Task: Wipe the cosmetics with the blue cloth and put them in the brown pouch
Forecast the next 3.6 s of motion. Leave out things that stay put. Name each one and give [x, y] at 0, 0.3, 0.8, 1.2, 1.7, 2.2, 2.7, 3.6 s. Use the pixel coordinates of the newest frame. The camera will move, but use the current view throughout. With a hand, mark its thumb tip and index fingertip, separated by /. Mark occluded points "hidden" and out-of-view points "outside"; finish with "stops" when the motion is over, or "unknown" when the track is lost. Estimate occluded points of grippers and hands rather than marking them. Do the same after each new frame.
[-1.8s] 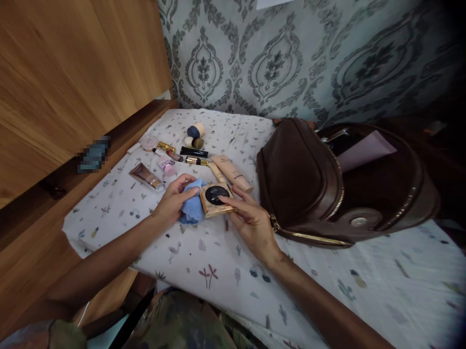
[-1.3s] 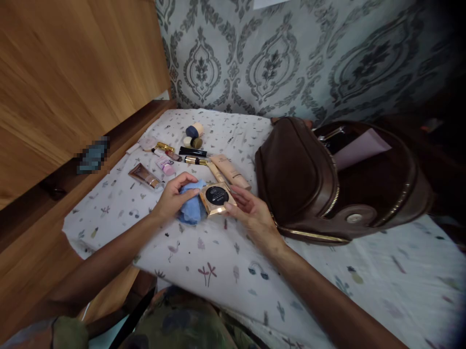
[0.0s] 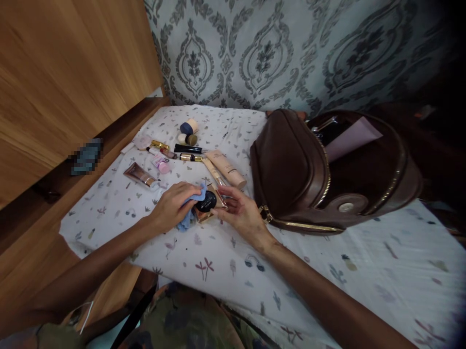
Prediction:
gold glitter compact: [207, 203] [206, 203] [217, 203] [208, 203] [206, 202] [210, 207] [208, 204] [220, 186]
blue cloth: [189, 208] [185, 213] [214, 202] [192, 212] [201, 220] [209, 201] [192, 199] [205, 200]
left hand: [196, 198]/[203, 197] [188, 205]/[196, 203] [210, 210]/[218, 208] [191, 214]/[199, 212] [194, 230]/[204, 227] [204, 207]/[211, 203] [207, 180]/[197, 192] [215, 185]/[220, 177]
right hand: [210, 210]/[213, 189] [209, 209]/[212, 190] [229, 189]/[212, 192] [217, 200]/[213, 189] [218, 198]/[214, 191] [216, 202]/[214, 190] [216, 204]/[216, 182] [231, 192]/[228, 164]

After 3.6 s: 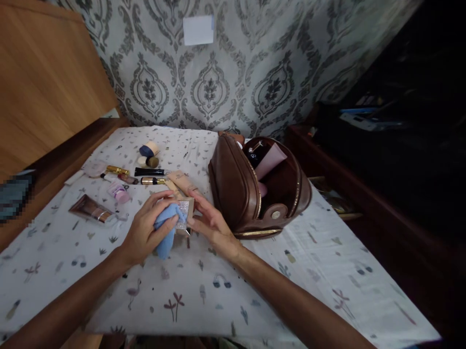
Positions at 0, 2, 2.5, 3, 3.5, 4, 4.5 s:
gold glitter compact: [178, 214] hidden hidden [283, 163] [277, 180] [270, 195] [269, 196]
blue cloth: [167, 229] [154, 213] stops
brown leather pouch: [258, 185] [243, 167] [232, 174] [250, 185] [251, 187] [248, 182] [251, 182]
left hand: [173, 214]/[178, 204] [230, 202]/[238, 182] [233, 200]/[240, 181] [239, 203]/[249, 182] [239, 203]/[250, 187] stops

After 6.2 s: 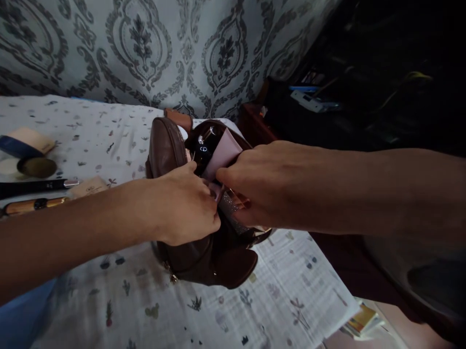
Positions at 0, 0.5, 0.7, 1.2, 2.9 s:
brown leather pouch: [208, 202] [210, 199] [209, 199] [205, 197] [201, 195]
left hand: [184, 218]/[193, 225] [200, 215]/[202, 223] [197, 218]/[199, 225] [198, 217]/[194, 224] [236, 249]/[219, 236]
right hand: [238, 205]/[237, 203] [240, 202]/[246, 209] [223, 182]/[252, 208] [241, 203]/[241, 211] [237, 212]/[224, 208]

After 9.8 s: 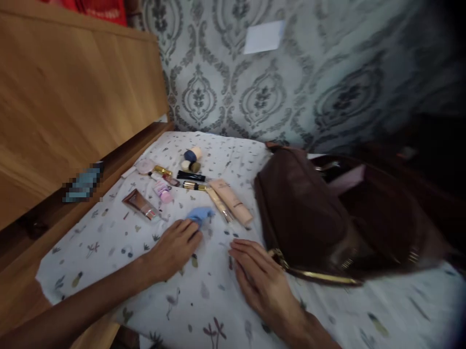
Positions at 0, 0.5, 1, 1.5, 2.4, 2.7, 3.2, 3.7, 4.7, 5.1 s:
blue cloth: [199, 216] [194, 245] stops
slim beige tube with metallic cap: [218, 203] [218, 203] [218, 203] [218, 203] [218, 203] [218, 203] [218, 203] [218, 207] [219, 222] [221, 223]
left hand: [195, 239]/[198, 240] [263, 225]/[277, 208] [347, 255]/[370, 230] [340, 251]/[361, 229] [251, 217]/[260, 202] [249, 224]/[257, 205] [222, 194]/[220, 191] [220, 219]/[228, 214] [217, 219]/[219, 221] [216, 219]/[218, 220]
right hand: [238, 261]/[222, 253] [254, 292]/[246, 291] unknown

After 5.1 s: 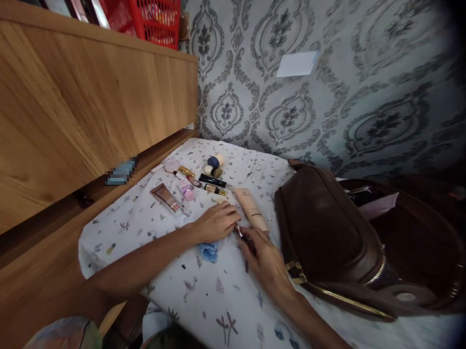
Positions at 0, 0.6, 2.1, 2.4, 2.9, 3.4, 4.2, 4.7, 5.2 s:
blue cloth: [209, 250] [208, 244] [233, 202] [225, 201] [245, 208] [253, 213] [219, 213] [220, 214] [215, 216]
slim beige tube with metallic cap: [237, 229] [230, 219] [240, 228] [240, 225] [251, 229] [260, 228] [250, 224] [250, 227] [253, 230]
left hand: [236, 222]/[237, 224] [213, 226]/[223, 226] [225, 210]/[237, 209] [221, 206]/[232, 201] [231, 218]/[245, 216] [239, 223]/[254, 220] [231, 221]/[231, 214] [232, 225]/[231, 219] [230, 222]/[227, 217]
right hand: [242, 238]/[236, 230] [238, 235]/[236, 232] [252, 238]/[241, 234] [249, 239]/[243, 232] [256, 233]/[248, 234] [265, 226]/[261, 240] [265, 234]/[257, 223] [276, 228]/[265, 246] [266, 234]/[269, 252]

